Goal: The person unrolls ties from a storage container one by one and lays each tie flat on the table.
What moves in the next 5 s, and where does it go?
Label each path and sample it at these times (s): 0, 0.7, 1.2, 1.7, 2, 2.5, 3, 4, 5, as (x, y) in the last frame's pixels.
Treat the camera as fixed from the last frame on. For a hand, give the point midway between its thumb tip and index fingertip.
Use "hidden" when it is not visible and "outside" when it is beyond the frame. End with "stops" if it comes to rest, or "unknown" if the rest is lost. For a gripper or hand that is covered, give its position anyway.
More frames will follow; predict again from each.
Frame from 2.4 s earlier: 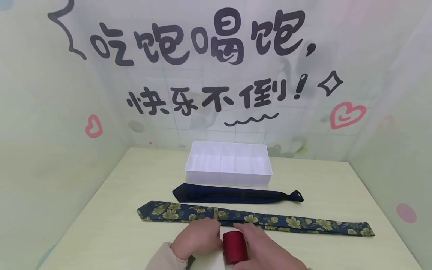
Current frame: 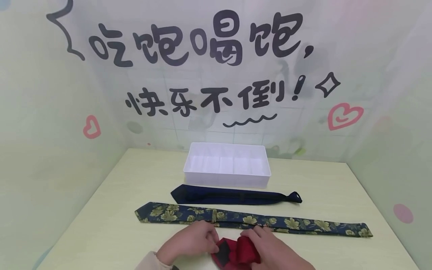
left hand: (212, 248) (207, 247) (207, 250) (203, 250) (199, 250) (194, 249) (188, 247) (180, 244) (173, 239)
right hand: (238, 252) (237, 251) (240, 253) (240, 257) (245, 258) (253, 257) (254, 261) (264, 256) (276, 249)

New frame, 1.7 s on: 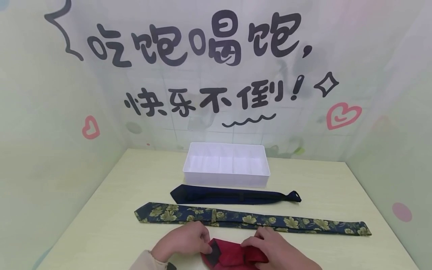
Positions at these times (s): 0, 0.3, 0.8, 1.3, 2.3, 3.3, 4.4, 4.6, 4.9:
red necktie: (236, 255) (235, 255) (234, 254) (234, 254) (232, 253) (236, 249) (239, 247) (241, 247) (240, 244)
left hand: (203, 250) (199, 250) (194, 249) (188, 247) (180, 244) (173, 240) (169, 239) stops
right hand: (240, 256) (244, 258) (253, 257) (254, 261) (264, 255) (275, 248) (297, 250) (304, 250) (311, 247)

